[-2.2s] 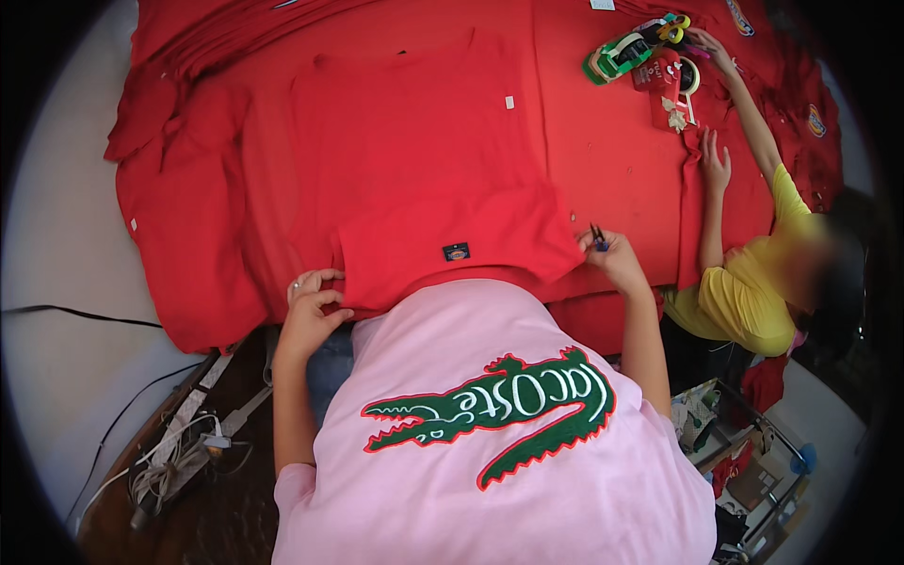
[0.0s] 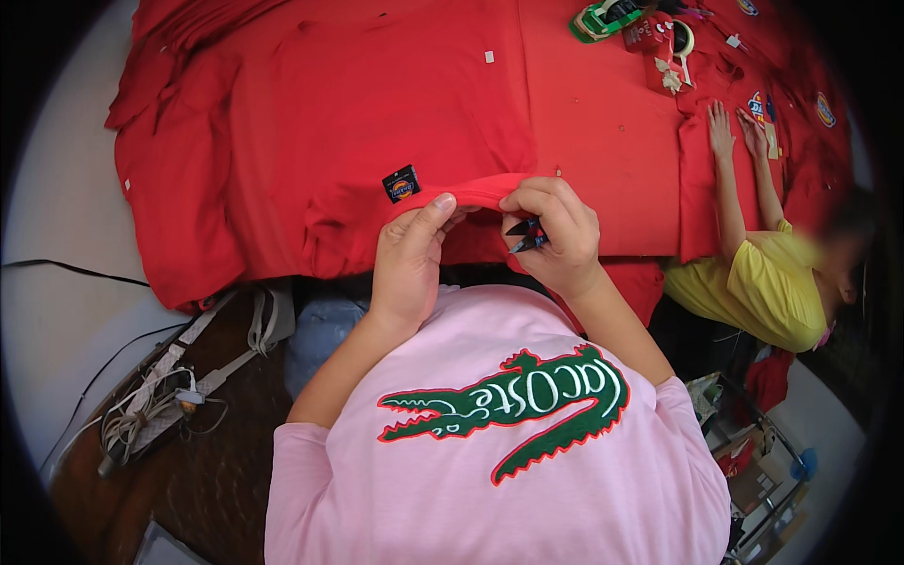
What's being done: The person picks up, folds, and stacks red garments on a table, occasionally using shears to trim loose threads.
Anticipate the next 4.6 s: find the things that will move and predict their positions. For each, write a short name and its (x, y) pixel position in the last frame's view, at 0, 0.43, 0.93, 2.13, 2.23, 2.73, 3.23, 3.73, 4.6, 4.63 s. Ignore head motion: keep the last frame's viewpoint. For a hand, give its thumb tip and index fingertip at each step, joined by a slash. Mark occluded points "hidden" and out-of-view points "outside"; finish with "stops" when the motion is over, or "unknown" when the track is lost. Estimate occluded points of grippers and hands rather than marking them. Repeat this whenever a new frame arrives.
red Dickies tank top: (417, 162) (417, 164) (438, 123) (421, 178) (417, 189) (435, 229) (435, 117) (420, 124) (444, 108) (446, 110)
blue thread snips: (528, 234) (535, 229) (587, 181) (587, 189) (588, 190) (709, 182) (638, 56) (554, 226) (629, 205) (627, 203)
left hand: (435, 200)/(468, 198) (435, 202)/(465, 198) (402, 211)/(373, 196) (298, 218)/(300, 221) (298, 219)/(302, 225) (208, 285)/(216, 267) (303, 76)/(285, 58) (314, 248)/(283, 224) (368, 220)/(356, 203) (368, 220)/(357, 203)
right hand: (508, 215)/(513, 201) (513, 212)/(520, 198) (572, 184)/(571, 171) (563, 186)/(569, 189) (564, 188)/(569, 194) (674, 176)/(686, 186) (605, 51)/(602, 46) (544, 230)/(549, 216) (605, 209)/(624, 197) (607, 208)/(626, 192)

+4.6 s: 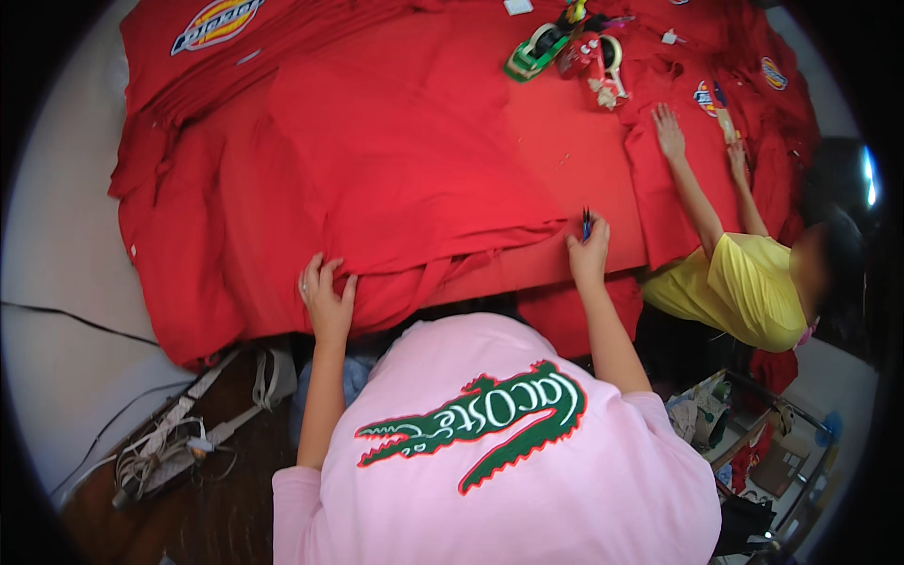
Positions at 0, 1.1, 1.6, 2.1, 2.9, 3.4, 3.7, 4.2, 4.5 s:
red Dickies tank top: (407, 169) (387, 142) (383, 141) (378, 162) (389, 127) (378, 152) (373, 153) (384, 145) (387, 151)
blue thread snips: (586, 226) (575, 217) (575, 217) (575, 217) (559, 204) (491, 213) (473, 210) (484, 202) (539, 185)
left hand: (350, 278)/(338, 263) (290, 222)/(286, 220) (287, 205)/(295, 202) (302, 249)/(297, 241) (477, 120)/(472, 121) (422, 201)/(429, 210) (424, 211)/(436, 204) (444, 201)/(454, 199) (489, 247)/(490, 233)
right hand: (570, 235)/(586, 216) (556, 110)/(554, 107) (500, 112)/(497, 100) (474, 191)/(460, 171) (561, 210)/(561, 209) (475, 224)/(476, 221) (456, 223)/(456, 217) (481, 212)/(472, 213) (531, 187)/(530, 192)

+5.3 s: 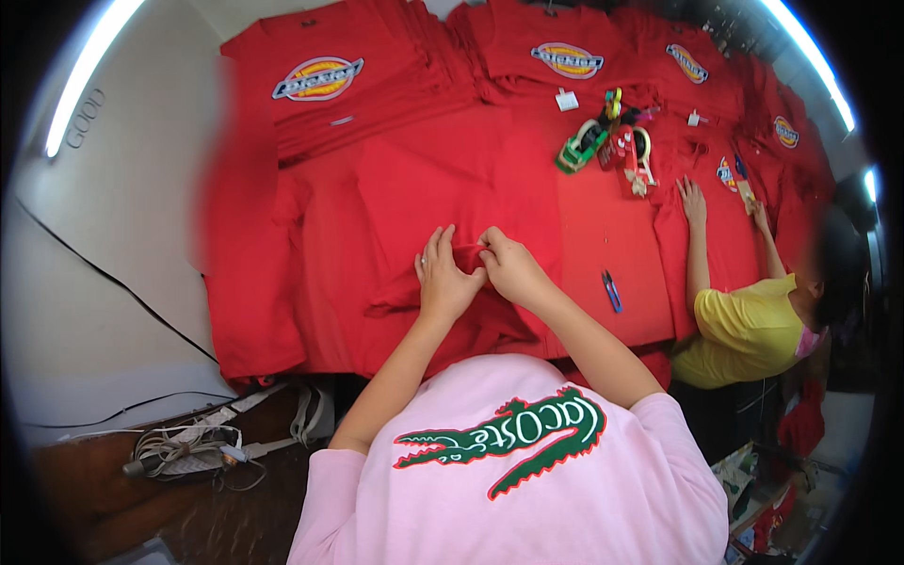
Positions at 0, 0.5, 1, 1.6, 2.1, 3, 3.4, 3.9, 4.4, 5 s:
red Dickies tank top: (452, 212) (459, 223) (399, 263) (369, 325) (463, 101) (429, 221) (415, 202) (429, 255) (427, 249) (437, 263)
left hand: (475, 269)/(454, 228) (400, 250)/(413, 240) (355, 314)/(354, 261) (338, 389)/(343, 373) (159, 389)/(125, 363) (159, 267)/(153, 254) (226, 353)/(187, 341) (361, 370)/(357, 364) (386, 277)/(365, 250) (374, 278)/(353, 254)
right hand: (490, 250)/(489, 245) (507, 221)/(533, 154) (448, 224)/(441, 227) (546, 313)/(531, 308) (822, 295)/(830, 290) (747, 95)/(734, 69) (709, 262)/(711, 253) (557, 323)/(559, 320) (478, 262)/(492, 225) (505, 243)/(520, 213)

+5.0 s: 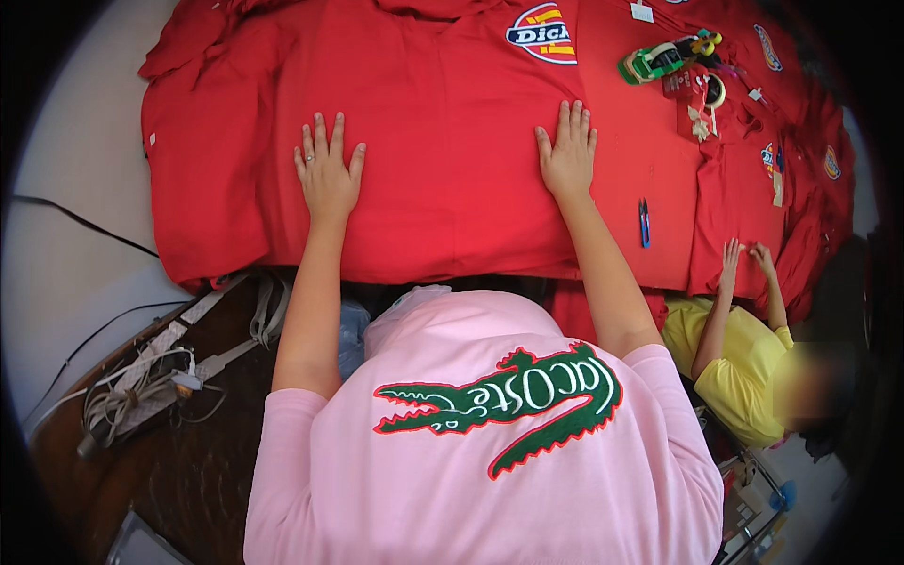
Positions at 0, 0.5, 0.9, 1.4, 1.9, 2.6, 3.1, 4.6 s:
red Dickies tank top: (449, 141) (447, 158) (437, 144) (446, 127) (504, 129) outside (466, 112) (488, 131)
left hand: (363, 151)/(339, 119) (329, 258)/(304, 251) (333, 254)/(319, 256) (330, 250)/(316, 253) (383, 160)/(388, 146) outside (348, 164)/(330, 140) (342, 198)/(331, 193)
right hand: (535, 134)/(562, 106) (549, 258)/(554, 226) (516, 231)/(527, 199) (439, 263)/(416, 229) (451, 155)/(430, 142) (618, 331)/(618, 328) (582, 230)/(580, 212) (630, 266)/(629, 263)

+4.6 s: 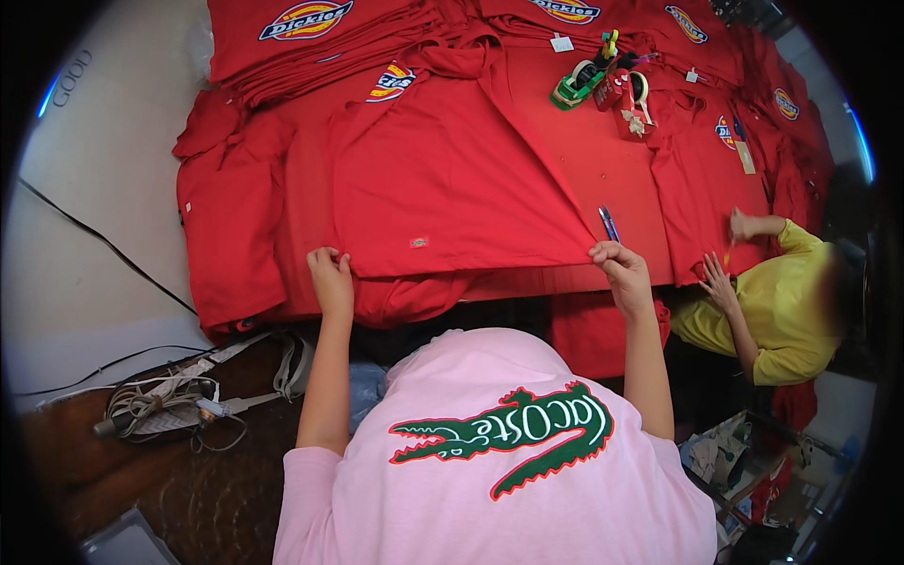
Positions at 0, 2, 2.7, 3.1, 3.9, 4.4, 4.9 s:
red Dickies tank top: (445, 177) (459, 170) (464, 168) (461, 165) (436, 177) stops
left hand: (345, 256)/(335, 253) (452, 173)/(446, 135) (450, 157)/(449, 132) (461, 139)/(458, 125) (404, 160)/(423, 162) (410, 164)/(426, 165) (415, 160)/(423, 158)
right hand: (600, 262)/(596, 258) (496, 147)/(503, 121) (509, 136)/(507, 121) (482, 133)/(485, 126) (455, 165)/(445, 165) (447, 163)/(437, 162) (441, 157)/(434, 161)

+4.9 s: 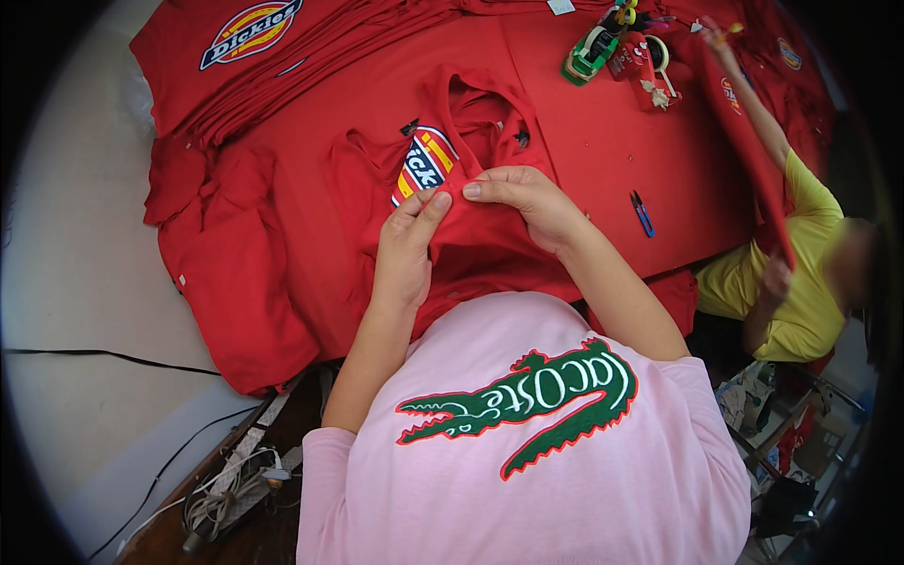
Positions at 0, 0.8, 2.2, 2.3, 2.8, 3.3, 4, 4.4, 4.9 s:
red Dickies tank top: (466, 215) (485, 200) (478, 187) (474, 186) (487, 193) (494, 185) (466, 210) (468, 235) (471, 225)
small piece of masking tape: hidden hidden (677, 99) (674, 97) (669, 99) (669, 114) (478, 196) (477, 225) (471, 236)
left hand: (441, 197)/(449, 190) (438, 220)/(447, 214) (420, 172)/(436, 180) (421, 169)/(440, 178) (415, 177)/(431, 181) (417, 172)/(433, 175) (442, 183)/(456, 190) (448, 203)/(464, 211) (465, 201)/(475, 219)
right hand: (472, 189)/(462, 190) (565, 110)/(563, 105) (680, 106)/(689, 96) (679, 104)/(688, 97) (670, 103)/(684, 102) (669, 114)/(686, 115) (488, 190)/(515, 167) (483, 217)/(514, 192) (473, 231)/(505, 212)

